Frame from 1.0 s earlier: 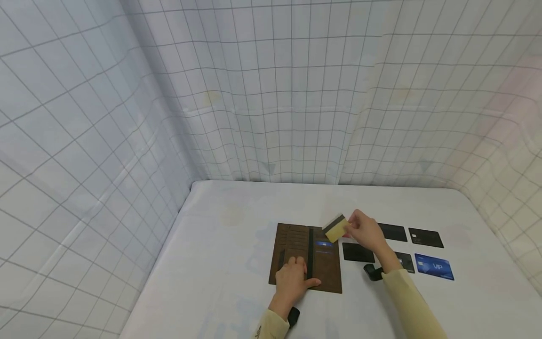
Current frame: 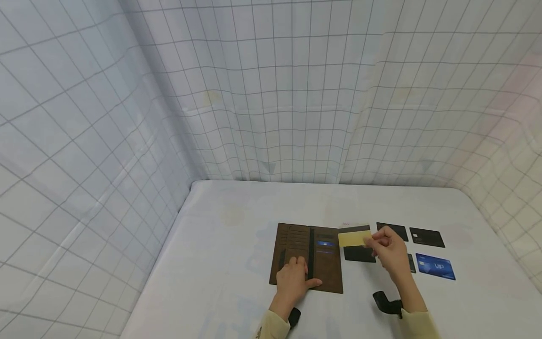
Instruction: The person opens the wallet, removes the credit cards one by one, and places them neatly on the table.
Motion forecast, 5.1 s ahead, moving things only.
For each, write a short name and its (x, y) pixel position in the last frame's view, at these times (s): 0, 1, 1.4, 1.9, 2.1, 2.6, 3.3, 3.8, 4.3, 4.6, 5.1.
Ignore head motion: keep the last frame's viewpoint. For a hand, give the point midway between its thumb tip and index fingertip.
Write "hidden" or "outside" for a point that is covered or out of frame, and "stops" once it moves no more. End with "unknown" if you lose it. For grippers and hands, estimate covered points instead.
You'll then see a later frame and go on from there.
gold card with black stripe: (355, 236) (362, 275) stops
right hand: (360, 238) (367, 277) (368, 278) (368, 280) (367, 283) (366, 284) (365, 284) (365, 283) (340, 256) (326, 243) (324, 242)

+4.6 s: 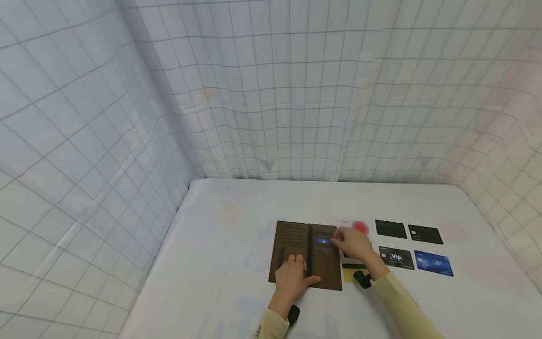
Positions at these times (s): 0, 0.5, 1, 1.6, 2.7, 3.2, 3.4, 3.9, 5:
black card: hidden hidden hidden (325, 235) (327, 226) (326, 226) (326, 224) stops
right hand: (325, 241) (323, 240) (322, 240) (323, 235) (320, 220) (318, 222) (319, 220) (321, 217) (327, 215)

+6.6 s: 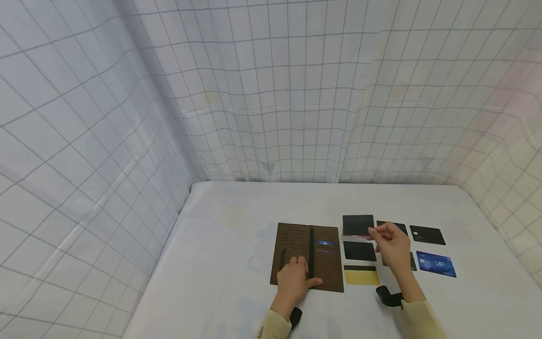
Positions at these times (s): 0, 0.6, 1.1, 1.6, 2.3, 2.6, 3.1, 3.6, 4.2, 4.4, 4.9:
black card: (358, 225) (391, 239) (399, 269) (402, 280) (400, 281) (400, 282) (402, 282) stops
right hand: (364, 231) (396, 247) (407, 273) (411, 286) (408, 289) (407, 291) unknown

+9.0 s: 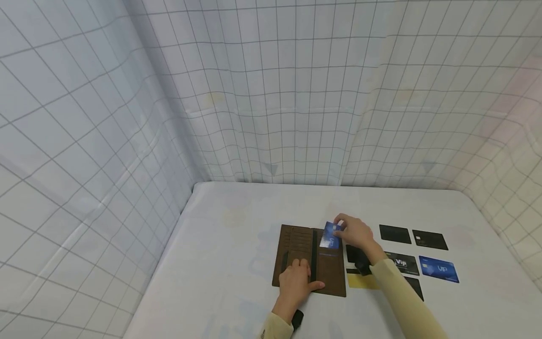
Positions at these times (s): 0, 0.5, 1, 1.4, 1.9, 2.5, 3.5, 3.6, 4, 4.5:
blue VIP card: (331, 235) (335, 234) (339, 235) (341, 235) (343, 236) (343, 237) (347, 240) stops
right hand: (325, 228) (333, 226) (341, 230) (344, 233) (345, 235) (345, 236) (349, 245) stops

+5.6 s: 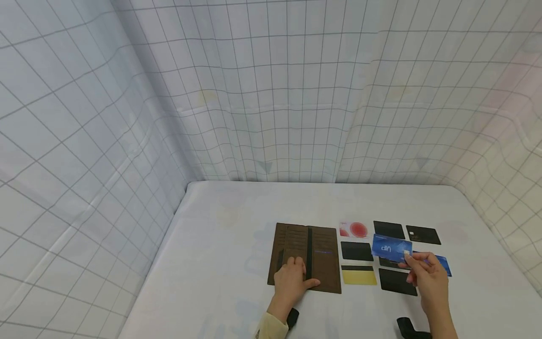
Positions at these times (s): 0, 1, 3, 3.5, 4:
blue VIP card: (392, 249) (446, 286) hidden (441, 288) (441, 288)
right hand: (399, 254) (454, 292) unknown

